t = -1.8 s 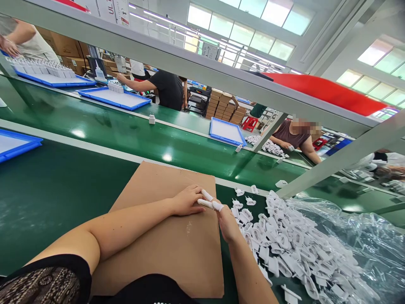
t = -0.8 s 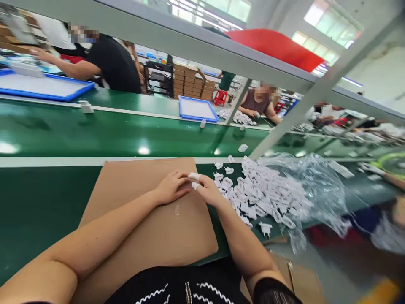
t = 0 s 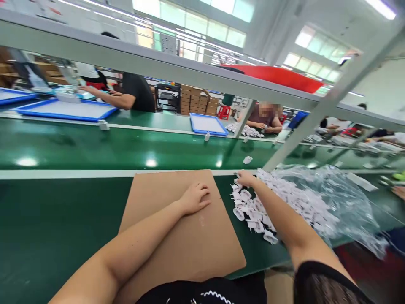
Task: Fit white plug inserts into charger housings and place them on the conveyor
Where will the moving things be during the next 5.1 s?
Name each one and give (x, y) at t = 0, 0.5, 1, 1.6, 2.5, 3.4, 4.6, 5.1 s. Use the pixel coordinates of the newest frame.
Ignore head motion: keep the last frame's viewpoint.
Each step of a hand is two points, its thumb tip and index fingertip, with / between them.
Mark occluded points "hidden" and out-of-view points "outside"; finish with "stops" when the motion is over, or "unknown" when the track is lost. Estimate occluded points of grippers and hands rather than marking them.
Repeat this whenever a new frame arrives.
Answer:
white two-pin plug insert: (238, 181) (240, 181) (216, 200) (223, 190) (245, 188) (218, 208) (215, 193) (210, 193)
white charger housing: (247, 160) (247, 160) (247, 160) (247, 160) (247, 160) (221, 156) (209, 195) (205, 196)
left hand: (210, 202)/(211, 195) (210, 204)/(210, 198) (209, 196)/(209, 195) (210, 194)/(213, 194) (207, 188)/(205, 182) (219, 159)/(213, 155) (212, 203)/(209, 197) (212, 202)/(210, 199)
right hand: (238, 181)/(236, 179) (239, 181)/(236, 176) (211, 201)/(205, 194) (214, 197)/(212, 187) (228, 186)/(224, 183) (210, 212)/(202, 208) (215, 195)/(208, 186) (212, 196)/(206, 190)

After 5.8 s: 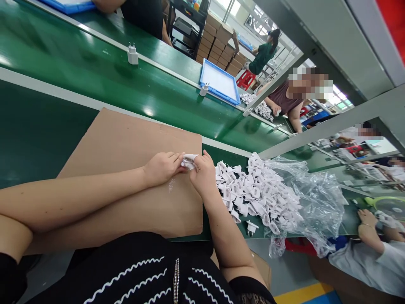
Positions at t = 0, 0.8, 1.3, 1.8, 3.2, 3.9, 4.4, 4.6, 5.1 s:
white two-pin plug insert: (185, 162) (192, 162) (195, 173) (163, 99) outside stops
white charger housing: (182, 164) (188, 163) (190, 174) (161, 104) (15, 9) stops
left hand: (187, 169)/(187, 158) (187, 169)/(186, 158) (186, 163)/(186, 158) (167, 106)/(162, 103) (188, 179)/(191, 177) (188, 176)/(190, 180) stops
right hand: (195, 167)/(187, 164) (194, 166)/(187, 162) (190, 165)/(202, 151) (189, 168)/(183, 158) (190, 171)/(185, 158) (189, 170)/(183, 161) stops

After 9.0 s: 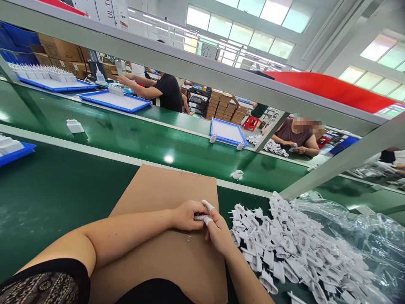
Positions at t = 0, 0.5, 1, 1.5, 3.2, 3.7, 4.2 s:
white charger housing: (237, 175) (237, 175) (237, 175) (237, 175) hidden hidden (225, 212)

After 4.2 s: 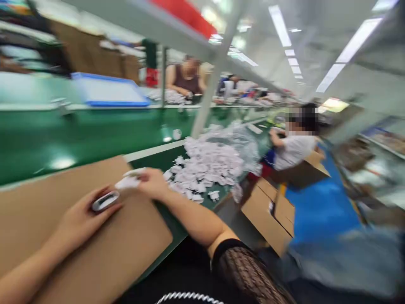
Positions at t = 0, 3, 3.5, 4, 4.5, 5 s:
white charger housing: (177, 134) hidden hidden (98, 199) (137, 197) (138, 200)
white two-pin plug insert: hidden hidden hidden (128, 182) (109, 201) (109, 201)

